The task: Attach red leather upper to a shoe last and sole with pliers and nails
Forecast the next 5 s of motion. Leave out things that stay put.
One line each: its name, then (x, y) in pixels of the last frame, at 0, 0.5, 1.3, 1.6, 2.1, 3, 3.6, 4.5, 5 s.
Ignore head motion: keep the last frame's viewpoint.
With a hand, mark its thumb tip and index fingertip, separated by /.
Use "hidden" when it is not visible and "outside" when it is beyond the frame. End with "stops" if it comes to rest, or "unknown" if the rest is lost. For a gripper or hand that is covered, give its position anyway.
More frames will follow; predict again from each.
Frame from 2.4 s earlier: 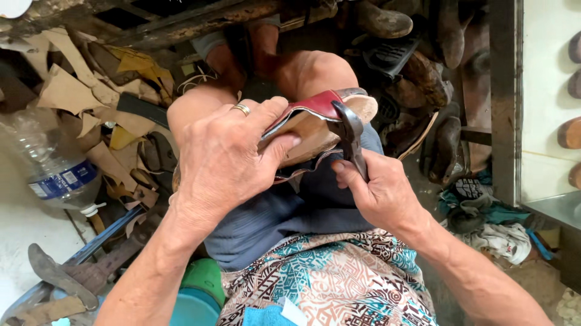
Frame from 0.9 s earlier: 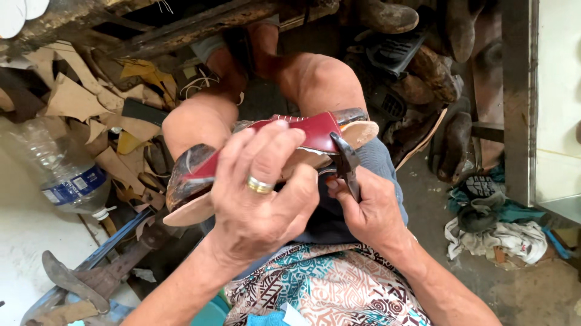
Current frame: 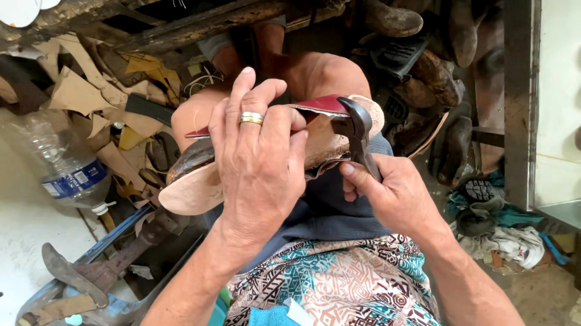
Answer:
metal lasting pliers: (357, 134) (358, 133) (357, 130) (356, 130) (358, 132) (359, 139) (380, 150) (387, 38) (363, 40)
left hand: (294, 123)/(295, 126) (300, 129)/(305, 135) (300, 120)/(308, 112) (301, 115)/(306, 110) (316, 133)/(316, 120) (330, 112)/(337, 107) (353, 147)/(342, 117) (336, 128)/(331, 120) (339, 128)/(332, 122)
right hand: (344, 168)/(352, 197) (344, 166)/(350, 195) (343, 163)/(350, 193) (343, 163)/(350, 193) (343, 165)/(350, 196) (345, 168)/(352, 195) (378, 191)/(363, 203) (349, 116)/(403, 86) (344, 111)/(383, 81)

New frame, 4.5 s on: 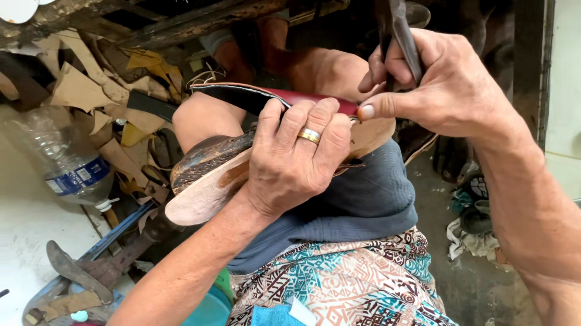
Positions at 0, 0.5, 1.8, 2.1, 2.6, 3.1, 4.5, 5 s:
wooden shoe last with red leather upper and sole: (277, 149) (279, 149) (276, 147) (278, 147) (278, 144) (277, 144) (281, 157) (286, 161)
metal lasting pliers: (398, 32) (372, 34) (360, 30) (357, 31) (350, 31) (354, 34) (437, 106) (429, 139)
left hand: (344, 127)/(338, 119) (347, 127)/(339, 121) (338, 101)/(328, 91) (333, 112)/(334, 93) (330, 102)/(333, 86) (336, 104)/(324, 105) (340, 152)/(340, 131) (343, 199)/(321, 178)
right hand: (356, 114)/(413, 83) (351, 108)/(392, 78) (350, 99)/(391, 70) (340, 101)/(385, 72) (337, 98)/(371, 68) (348, 102)/(384, 68) (374, 156)/(431, 167) (373, 171)/(417, 162)

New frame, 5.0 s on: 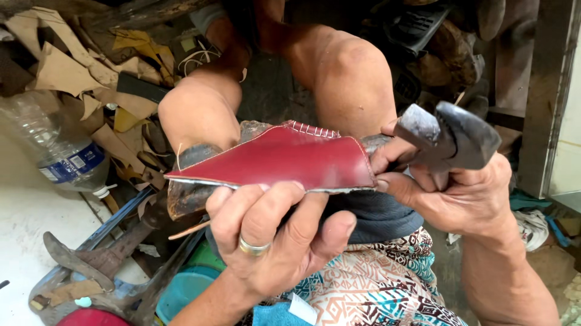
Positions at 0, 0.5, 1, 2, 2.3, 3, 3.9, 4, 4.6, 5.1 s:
wooden shoe last with red leather upper and sole: (283, 168) (278, 173) (278, 173) (277, 170) (276, 168) (269, 169) (267, 173) (267, 174) (268, 168) (266, 168)
metal lasting pliers: (445, 145) (508, 149) (470, 158) (444, 141) (450, 128) (418, 89) (410, 82) (410, 83) (407, 82) (424, 166)
left hand: (346, 217)/(321, 190) (322, 156)/(324, 141) (304, 168)/(308, 177) (308, 162)/(317, 165) (310, 162)/(313, 170) (327, 163)/(323, 159) (332, 148)/(334, 128) (333, 146)/(337, 130) (338, 145)/(336, 139) (336, 138)/(328, 130)
right hand: (380, 178)/(430, 171) (397, 173)/(456, 207) (376, 187)/(419, 221) (365, 167)/(404, 200) (365, 167)/(413, 200) (357, 157)/(410, 176) (359, 146)/(412, 160) (359, 145)/(412, 160) (362, 140)/(414, 160) (408, 216)/(402, 220)

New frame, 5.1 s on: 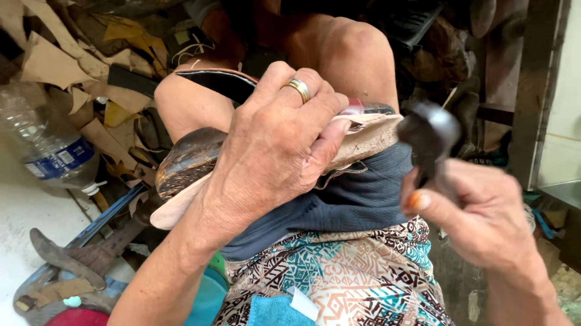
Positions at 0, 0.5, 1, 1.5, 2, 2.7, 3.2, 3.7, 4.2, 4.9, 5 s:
wooden shoe last with red leather upper and sole: (274, 149) (275, 152) (270, 157) (267, 161) (267, 164) (269, 158) (272, 157) (271, 161) (267, 136) (277, 130) (277, 131)
metal lasting pliers: (430, 149) (401, 165) (422, 171) (426, 174) (430, 175) (436, 192) (439, 179) (411, 164) (383, 106) (373, 123) (374, 121)
left hand: (346, 118)/(338, 111) (347, 119)/(339, 112) (349, 131)/(340, 118) (350, 136)/(340, 127) (348, 138)/(342, 126) (352, 137)/(340, 133) (345, 119)/(330, 128) (345, 120)/(333, 129) (324, 86)/(326, 72) (322, 88)/(318, 73) (317, 88)/(323, 69)
right hand: (415, 199)/(408, 205) (397, 213)/(388, 218) (429, 210)/(463, 220) (437, 213)/(479, 226) (440, 217)/(501, 234) (430, 238)/(476, 257) (433, 224)/(418, 226) (407, 205)/(450, 220) (383, 157)/(396, 178) (358, 156)/(367, 175) (359, 158)/(369, 177)

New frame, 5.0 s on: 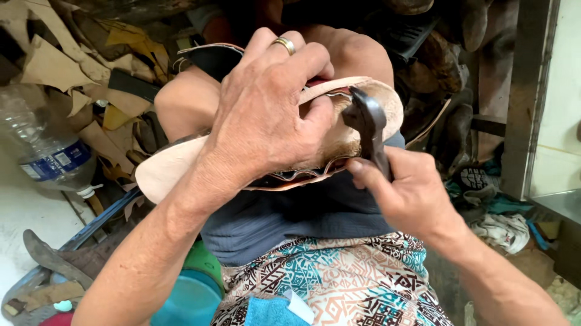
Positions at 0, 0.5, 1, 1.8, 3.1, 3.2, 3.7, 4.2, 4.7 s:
wooden shoe last with red leather upper and sole: (277, 138) (329, 151) (326, 157) (325, 159) (326, 152) (327, 150) (317, 149) (277, 118) (299, 144)
metal lasting pliers: (369, 129) (397, 123) (377, 150) (360, 155) (353, 156) (351, 158) (376, 144) (373, 133) (403, 120)
left hand: (316, 97)/(322, 79) (329, 123)/(326, 116) (339, 103)/(323, 117) (330, 95)/(319, 106) (321, 157)/(320, 128) (319, 156)/(319, 130) (348, 136)/(348, 115) (326, 123)/(347, 101) (369, 103)/(363, 67)
right hand: (355, 165)/(365, 184) (394, 166)/(399, 182) (372, 176)/(388, 178) (355, 174)/(390, 185) (349, 177)/(374, 187) (348, 178)/(366, 184) (360, 175)/(389, 192) (361, 169)/(385, 188) (395, 158)/(402, 167)

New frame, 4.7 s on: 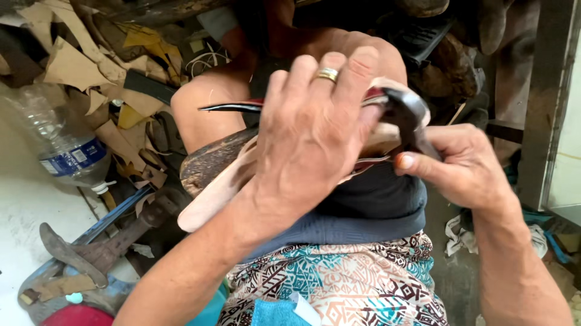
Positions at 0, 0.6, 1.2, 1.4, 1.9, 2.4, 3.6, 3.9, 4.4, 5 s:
metal lasting pliers: (409, 122) (392, 150) (392, 159) (393, 166) (394, 176) (409, 174) (400, 152) (395, 146) (390, 148) (387, 148)
left hand: (371, 104)/(364, 67) (349, 123)/(369, 95) (340, 138)/(356, 110) (346, 144)/(361, 115) (346, 144)/(358, 125) (345, 144)/(363, 107) (354, 139)/(357, 106) (366, 102)/(352, 104) (363, 91)/(352, 88) (356, 84)/(346, 84)
right hand: (400, 161)/(407, 171) (389, 189)/(420, 205) (386, 196)/(396, 224) (387, 201)/(401, 229) (386, 206)/(404, 224) (402, 205)/(442, 230) (392, 177)/(427, 188) (388, 171)/(424, 185) (392, 166)/(422, 177) (391, 163)/(419, 170)

